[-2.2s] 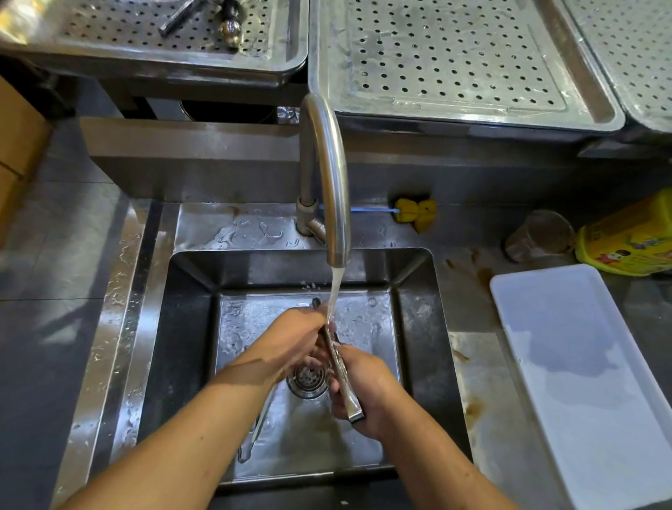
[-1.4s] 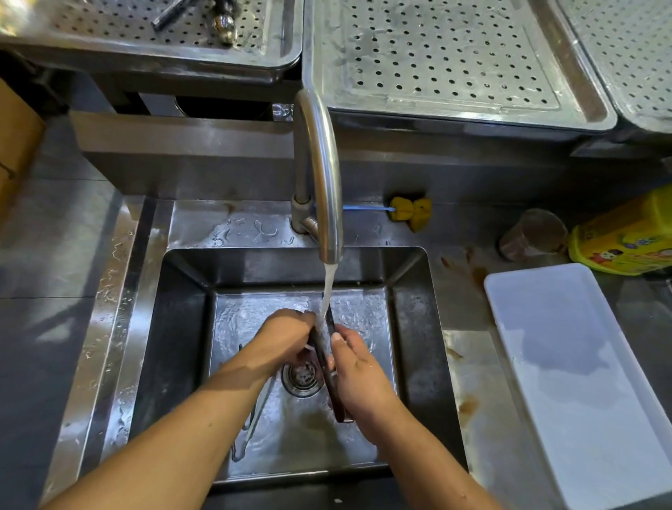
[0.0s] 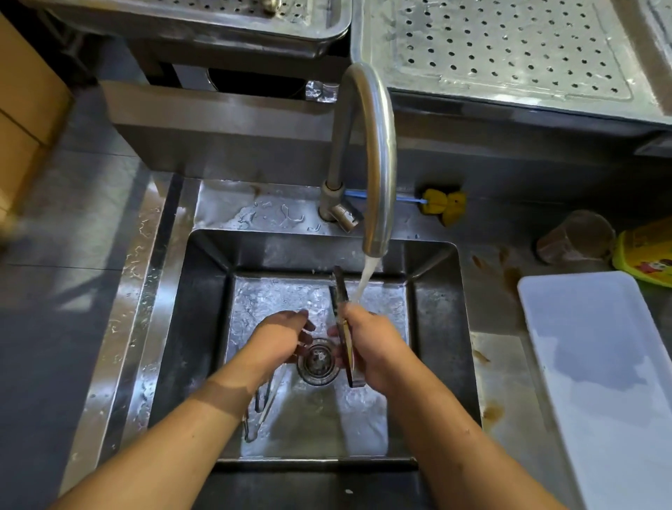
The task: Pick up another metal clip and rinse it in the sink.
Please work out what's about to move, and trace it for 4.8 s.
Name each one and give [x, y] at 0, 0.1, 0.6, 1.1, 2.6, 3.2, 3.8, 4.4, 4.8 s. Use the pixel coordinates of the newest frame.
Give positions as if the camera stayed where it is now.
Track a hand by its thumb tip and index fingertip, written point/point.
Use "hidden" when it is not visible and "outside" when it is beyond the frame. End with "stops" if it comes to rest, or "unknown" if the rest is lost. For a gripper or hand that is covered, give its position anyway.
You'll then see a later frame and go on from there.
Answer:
metal tongs: [345, 328] [343, 323] [335, 311] [333, 307] [344, 331] [340, 329] [347, 320] [354, 344] [356, 341]
white-tipped tongs: [264, 405] [264, 405] [264, 405] [253, 369] [330, 323] [328, 315] [344, 316] [361, 313] [360, 316]
serrated metal tongs: [255, 402] [255, 402] [255, 402] [255, 402] [267, 360] [270, 357] [318, 312] [358, 314] [361, 315]
left hand: [302, 310]/[310, 329] [294, 331]/[289, 346] [273, 393]/[270, 380] [262, 389]/[258, 390] [288, 341]/[277, 355] [278, 374]/[271, 371] [324, 349]/[315, 328] [350, 319]/[356, 309] [369, 298]/[366, 304]
right hand: [341, 306]/[332, 325] [334, 300]/[327, 320] [323, 290]/[320, 307] [323, 286]/[320, 303] [329, 302]/[329, 315] [327, 302]/[329, 306] [316, 304]/[330, 308] [332, 309]/[343, 304] [345, 310]/[352, 302]

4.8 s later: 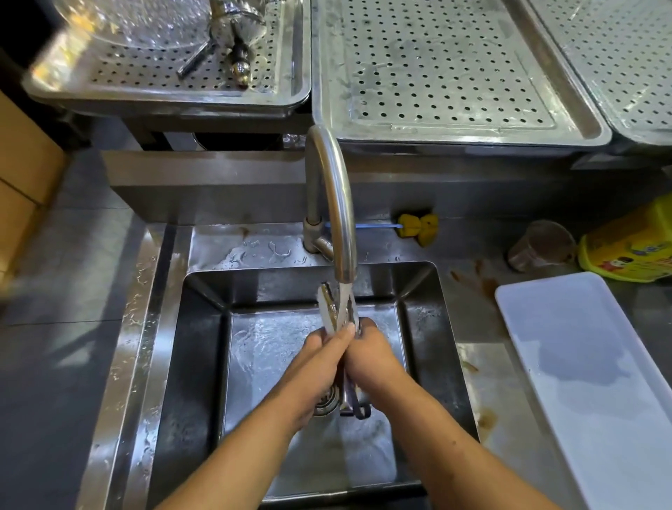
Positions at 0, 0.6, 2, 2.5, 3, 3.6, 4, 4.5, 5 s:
metal tongs: [346, 363] [343, 349] [334, 322] [328, 329] [348, 385] [312, 357] [310, 368] [324, 338] [338, 332]
white-tipped tongs: [336, 336] [338, 328] [342, 316] [334, 324] [336, 340] [311, 350] [306, 361] [316, 356] [336, 331]
left hand: [352, 321]/[352, 327] [366, 309]/[366, 319] [359, 327]/[349, 304] [357, 323]/[339, 309] [334, 301]/[296, 291] [314, 374]/[310, 340] [300, 391]/[287, 374] [334, 386]/[332, 371] [334, 350]/[336, 344]
right hand: [334, 334]/[340, 327] [337, 364]/[351, 311] unknown

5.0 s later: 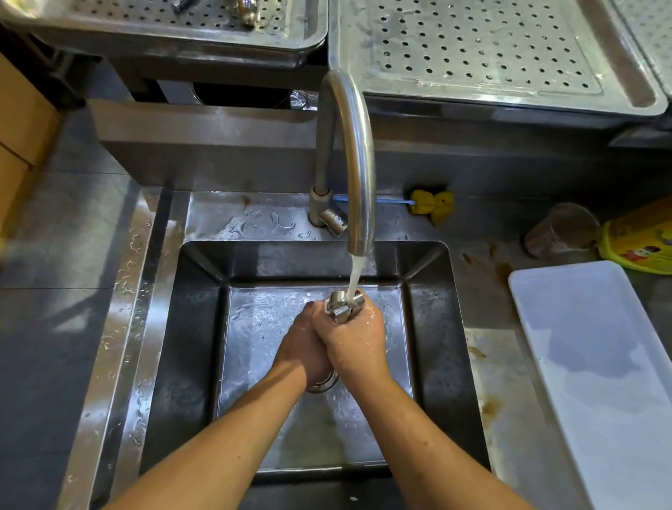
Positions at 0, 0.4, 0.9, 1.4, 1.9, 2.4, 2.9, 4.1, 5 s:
metal tongs: [342, 310] [344, 309] [343, 321] [338, 323] [344, 324] [337, 321] [330, 333] [309, 343] [323, 338]
white-tipped tongs: [340, 309] [330, 308] [333, 324] [331, 339] [336, 326] [330, 344] [342, 339] [314, 349] [338, 328]
left hand: [337, 329]/[339, 323] [337, 328]/[349, 318] [332, 358]/[323, 325] [328, 369]/[329, 362] [340, 354]/[325, 329] [339, 359]/[338, 358] [338, 310]/[321, 302] [315, 384]/[310, 374] [354, 408]/[348, 371]
right hand: [315, 307]/[324, 309] [335, 283]/[340, 298] [339, 295]/[331, 302] [332, 289]/[331, 295] [347, 290]/[349, 289] [327, 286]/[326, 296] [321, 313]/[324, 302] [323, 344]/[309, 288] [313, 315]/[317, 317]

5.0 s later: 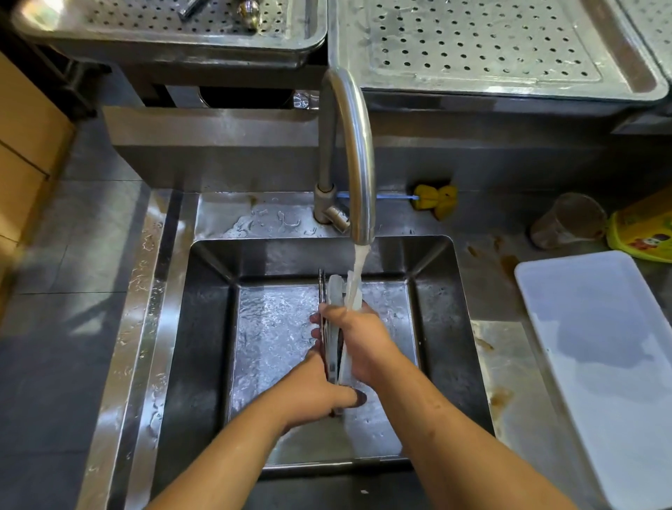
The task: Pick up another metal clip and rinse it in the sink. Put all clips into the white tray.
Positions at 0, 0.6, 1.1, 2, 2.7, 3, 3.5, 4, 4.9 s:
metal tongs: [330, 331] [351, 348] [339, 323] [352, 342] [335, 332] [320, 316] [318, 332] [326, 385] [291, 398]
white-tipped tongs: [344, 321] [346, 333] [335, 331] [344, 338] [331, 320] [308, 300] [305, 312] [319, 376] [308, 371]
serrated metal tongs: hidden hidden hidden [354, 342] [337, 334] [323, 321] [320, 335] hidden hidden
left hand: [362, 398]/[355, 363] [354, 296]/[346, 302] [345, 293]/[351, 301] [352, 300]/[357, 310] [333, 296]/[338, 300] [301, 270]/[299, 274] [312, 291]/[317, 297] [335, 357]/[334, 374] [318, 400]/[316, 366]
right hand: [319, 309]/[323, 311] [326, 345]/[339, 299] [329, 348]/[338, 304] [342, 362]/[342, 338] [331, 350]/[337, 301] [342, 239]/[348, 234] [309, 330]/[321, 315] [326, 413]/[333, 400] [278, 421]/[277, 409]

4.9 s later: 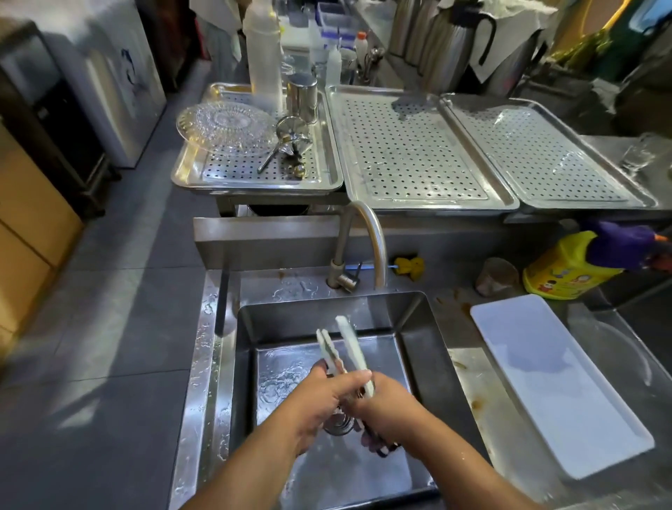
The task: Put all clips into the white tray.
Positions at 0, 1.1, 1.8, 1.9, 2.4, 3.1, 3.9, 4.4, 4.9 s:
metal tongs: [349, 384] [409, 410] [395, 416] [383, 422] [362, 360] [450, 349] [497, 332] [482, 328] [447, 295]
white-tipped tongs: [357, 366] [413, 385] [396, 381] [382, 398] [347, 354] [441, 348] [484, 324] [460, 319] [421, 292]
serrated metal tongs: hidden hidden hidden hidden [375, 353] [478, 360] [521, 325] [516, 321] [495, 343]
left hand: [369, 376]/[359, 367] [434, 390]/[425, 403] [422, 386]/[408, 400] [414, 389]/[407, 411] [391, 349]/[389, 354] [483, 344]/[456, 363] [519, 303]/[487, 330] [485, 326]/[469, 325] [434, 291]/[438, 297]
right hand: [343, 398]/[339, 395] [430, 441]/[418, 421] [395, 449]/[392, 429] [395, 445]/[398, 431] [353, 412]/[358, 367] [453, 375]/[439, 344] [517, 334]/[502, 340] [511, 334]/[498, 353] [516, 363]/[492, 366]

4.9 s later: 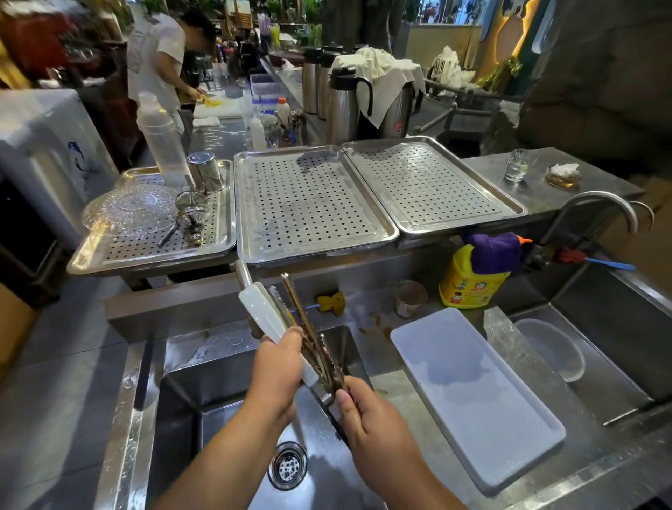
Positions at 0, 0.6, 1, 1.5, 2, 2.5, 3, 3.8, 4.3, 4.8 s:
metal tongs: [309, 334] [277, 334] [327, 371] [361, 383] [390, 383] [392, 397] [378, 403] [377, 397] [363, 389] [386, 409]
white-tipped tongs: [284, 336] [249, 323] [298, 339] [348, 354] [376, 367] [374, 369] [360, 378] [355, 375] [337, 367] [357, 381]
serrated metal tongs: [332, 373] [348, 415] [390, 373] [372, 376] [398, 396] [395, 407] [383, 414] [402, 407] [413, 388] [387, 376]
white plastic tray: [476, 390] [476, 390] [476, 390] [476, 390] [476, 390] [467, 387] [438, 405] stops
left hand: [295, 333]/[302, 337] [270, 314]/[263, 321] [330, 328]/[319, 337] [380, 352]/[364, 361] [402, 376]/[396, 377] [398, 373]/[393, 377] [384, 381]/[382, 385] [376, 373]/[378, 374] [358, 366]/[360, 368] [377, 381]/[381, 386]
right hand: [342, 390]/[337, 395] [363, 404]/[371, 419] [377, 367]/[375, 375] [370, 361]/[357, 356] [410, 403]/[402, 381] [434, 433]/[428, 411] [402, 454]/[397, 428] [419, 414]/[409, 414] [420, 402]/[425, 397] [391, 390]/[402, 384]

